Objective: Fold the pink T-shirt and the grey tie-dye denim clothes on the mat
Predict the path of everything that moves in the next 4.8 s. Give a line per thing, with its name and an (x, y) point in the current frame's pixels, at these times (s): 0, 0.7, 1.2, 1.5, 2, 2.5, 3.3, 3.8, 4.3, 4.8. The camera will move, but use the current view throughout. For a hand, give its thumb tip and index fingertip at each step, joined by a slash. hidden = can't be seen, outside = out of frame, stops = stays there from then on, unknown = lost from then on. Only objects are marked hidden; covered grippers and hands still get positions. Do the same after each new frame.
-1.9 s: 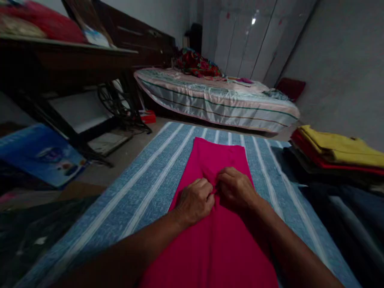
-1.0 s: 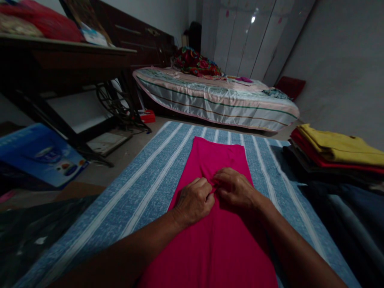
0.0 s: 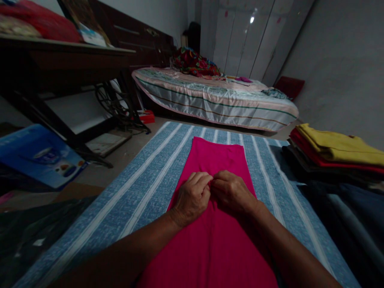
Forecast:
left hand: (205, 186)/(215, 181) (208, 187)/(212, 189) (209, 191)/(211, 193) (209, 192)/(212, 187) (208, 195)/(212, 191) (205, 204)/(210, 189) (192, 247)/(199, 227) outside unknown
right hand: (212, 189)/(213, 192) (223, 173)/(220, 171) (221, 174)/(225, 168) (221, 175)/(226, 165) (220, 175)/(226, 164) (219, 178)/(224, 167) outside outside outside outside

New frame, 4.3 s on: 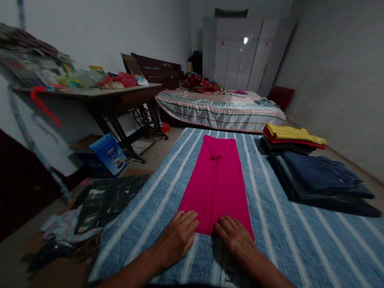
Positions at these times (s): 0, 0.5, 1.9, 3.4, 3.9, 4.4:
left hand: (189, 235)/(201, 226) (186, 236)/(203, 224) (192, 217)/(197, 221) (190, 219)/(197, 221) (184, 219)/(196, 213) (187, 214)/(197, 212)
right hand: (221, 235)/(213, 226) (218, 232)/(210, 222) (216, 225)/(211, 224) (237, 235)/(227, 225) unknown

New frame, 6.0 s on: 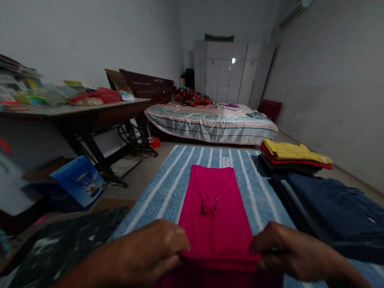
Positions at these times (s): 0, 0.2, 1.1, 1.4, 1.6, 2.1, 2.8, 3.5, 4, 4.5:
pink T-shirt: (216, 232) (212, 193) (212, 190) (213, 194) (214, 195) (214, 195) (214, 195) (215, 188) (212, 194) (212, 194)
left hand: (180, 244)/(179, 254) (195, 175)/(195, 178) (199, 169)/(199, 168) (199, 168)/(199, 166) (200, 168)/(198, 166) (201, 168)/(199, 166) (208, 171)/(203, 169) (214, 175)/(214, 173) (221, 188)/(219, 179) (214, 202)/(217, 191)
right hand: (258, 276)/(276, 276) (232, 177)/(238, 179) (225, 170)/(227, 172) (226, 169)/(228, 171) (226, 169)/(228, 171) (225, 169)/(227, 171) (224, 172)/(225, 171) (223, 169)/(221, 168) (217, 174)/(216, 172) (217, 196)/(214, 188)

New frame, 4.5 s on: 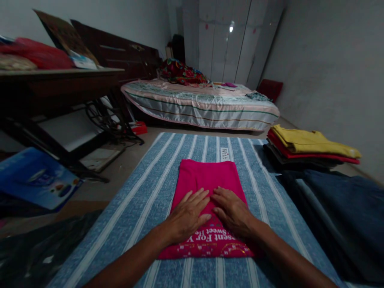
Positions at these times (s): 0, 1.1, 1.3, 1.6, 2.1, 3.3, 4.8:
pink T-shirt: (210, 208) (210, 208) (210, 208) (210, 208) (210, 208) (211, 209) outside
left hand: (210, 215)/(213, 197) (196, 209)/(197, 193) (191, 210)/(194, 193) (199, 212)/(203, 194) (201, 218)/(203, 199) (174, 245)/(189, 231) outside
right hand: (215, 206)/(210, 193) (216, 214)/(210, 199) (216, 214)/(210, 199) (215, 214)/(209, 199) (216, 215)/(212, 197) (246, 238)/(236, 233) outside

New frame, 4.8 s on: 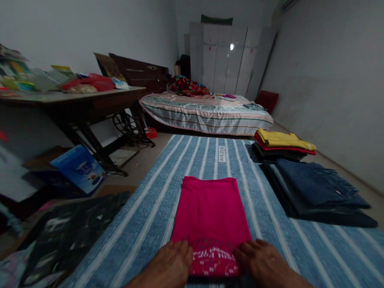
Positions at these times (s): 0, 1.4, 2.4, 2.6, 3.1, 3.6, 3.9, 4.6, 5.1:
pink T-shirt: (211, 224) (213, 230) (213, 230) (213, 230) (213, 226) (213, 200) (212, 195) (211, 194) (209, 190)
left hand: (181, 268)/(195, 249) (239, 233)/(240, 212) (230, 235)/(232, 217) outside/(218, 249) (193, 283)/(211, 245) (190, 216)/(193, 222) (194, 181)/(191, 181) (188, 177)/(186, 175) (209, 193)/(210, 182)
right hand: (245, 253)/(237, 253) (248, 273)/(237, 258) (255, 279)/(239, 261) (255, 277)/(240, 262) (254, 268)/(239, 260) (240, 210)/(249, 214) (227, 178)/(233, 183) (230, 176)/(232, 178) (213, 194)/(214, 183)

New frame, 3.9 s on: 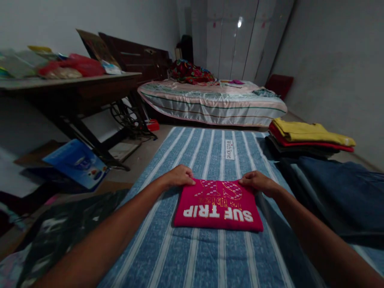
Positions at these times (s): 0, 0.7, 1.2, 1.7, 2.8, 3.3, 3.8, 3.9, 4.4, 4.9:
pink T-shirt: (218, 204) (217, 199) (214, 196) (214, 196) (214, 196) (214, 196) (219, 200) (217, 243) (219, 265) (221, 266)
left hand: (195, 185)/(192, 184) (188, 178)/(187, 175) (214, 200)/(215, 185) (215, 197)/(210, 179) (190, 219)/(206, 200) (188, 216)/(205, 198) (187, 209)/(198, 204) (176, 235)/(186, 227) (190, 235)/(188, 226) (185, 250)/(185, 241)
right hand: (238, 182)/(244, 186) (240, 177)/(242, 179) (220, 202)/(221, 186) (217, 200)/(220, 182) (232, 217)/(224, 203) (237, 211)/(228, 200) (254, 204)/(241, 204) (273, 225)/(251, 221) (247, 230)/(247, 224) (247, 229)/(249, 226)

